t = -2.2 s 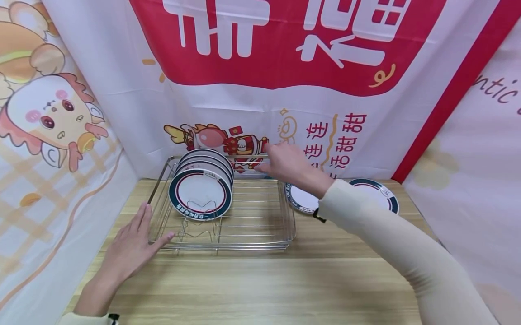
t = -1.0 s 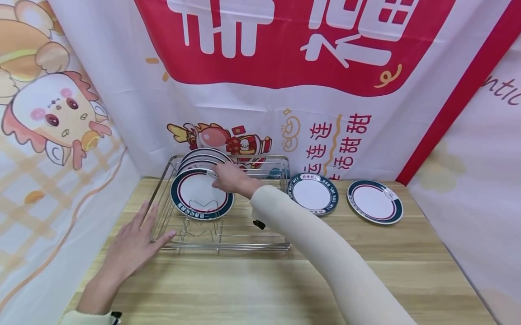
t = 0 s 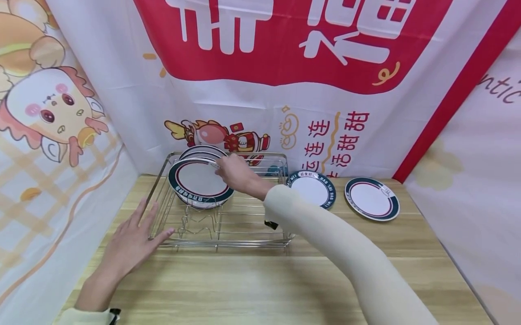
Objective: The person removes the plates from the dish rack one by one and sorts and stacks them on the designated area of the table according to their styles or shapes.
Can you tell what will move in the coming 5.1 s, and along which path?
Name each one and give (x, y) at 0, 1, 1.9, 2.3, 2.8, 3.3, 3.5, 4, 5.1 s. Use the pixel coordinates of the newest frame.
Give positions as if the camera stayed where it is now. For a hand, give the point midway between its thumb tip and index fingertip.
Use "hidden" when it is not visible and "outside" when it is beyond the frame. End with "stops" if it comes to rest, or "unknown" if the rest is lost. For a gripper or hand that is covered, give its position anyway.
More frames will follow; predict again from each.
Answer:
white plate with teal rim and red ring: (201, 181) (262, 144) (347, 155) (357, 172) (362, 181) (368, 187) (371, 188) (374, 193) (379, 199)
right hand: (212, 173) (277, 142) (360, 158) (369, 175) (373, 186) (381, 190) (384, 194) (384, 200) (394, 214)

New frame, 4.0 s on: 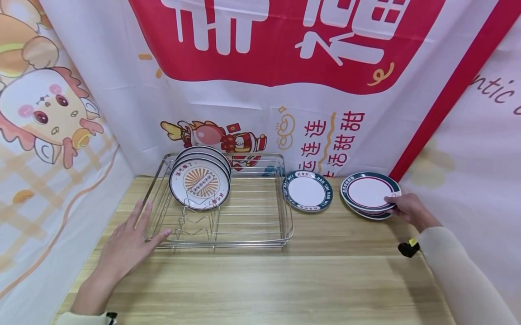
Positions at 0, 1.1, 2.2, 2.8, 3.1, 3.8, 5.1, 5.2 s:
right hand: (380, 199) (390, 213) (380, 214) (353, 182) (315, 165) (227, 159) (206, 178) (207, 178)

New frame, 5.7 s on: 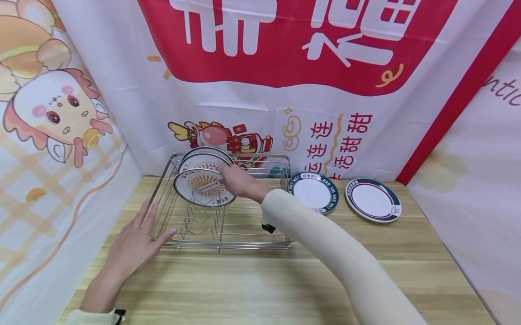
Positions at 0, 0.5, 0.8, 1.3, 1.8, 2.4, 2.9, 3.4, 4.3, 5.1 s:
white plate with orange sunburst: (205, 187) (213, 169) (228, 160) (273, 154) (327, 169) (356, 223) (352, 242) (342, 249) (335, 254) (327, 255)
right hand: (214, 178) (224, 164) (241, 157) (286, 150) (340, 171) (374, 226) (365, 232) (359, 249) (356, 259) (338, 221)

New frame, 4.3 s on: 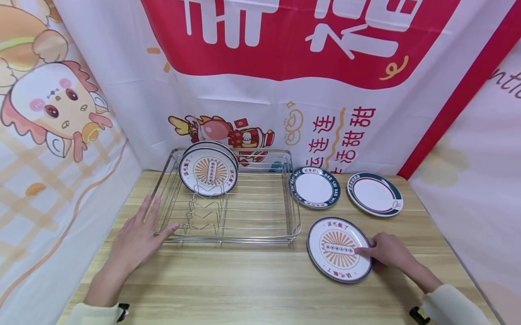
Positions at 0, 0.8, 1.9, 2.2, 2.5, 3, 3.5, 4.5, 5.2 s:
white plate with orange sunburst: (208, 172) (208, 172) (208, 172) (208, 172) (208, 172) (205, 175) (207, 176) (238, 153) (300, 155)
right hand: (358, 253) (340, 216) (254, 158) (236, 156) (224, 159) (217, 164) (217, 168) (249, 149) (312, 154)

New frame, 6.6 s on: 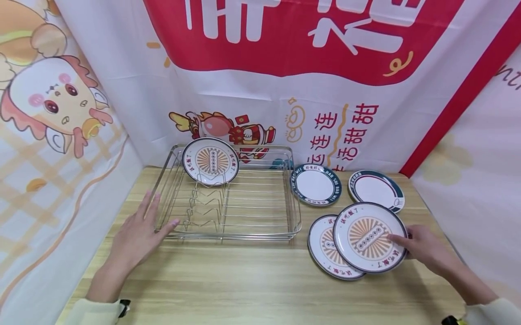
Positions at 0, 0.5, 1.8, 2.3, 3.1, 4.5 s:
white plate with orange sunburst: (370, 237) (359, 246) (338, 246) stops
right hand: (385, 239) (376, 249) (360, 250) (347, 216) (276, 157) (221, 152)

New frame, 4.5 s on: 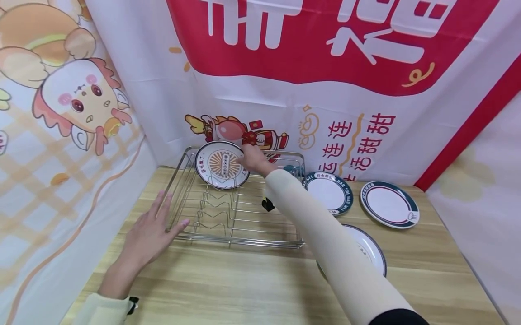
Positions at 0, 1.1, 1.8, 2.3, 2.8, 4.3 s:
white plate with orange sunburst: (222, 165) (236, 154) (283, 140) (328, 156) (366, 186) (364, 253)
right hand: (234, 155) (251, 148) (300, 138) (348, 158) (387, 192) (382, 256)

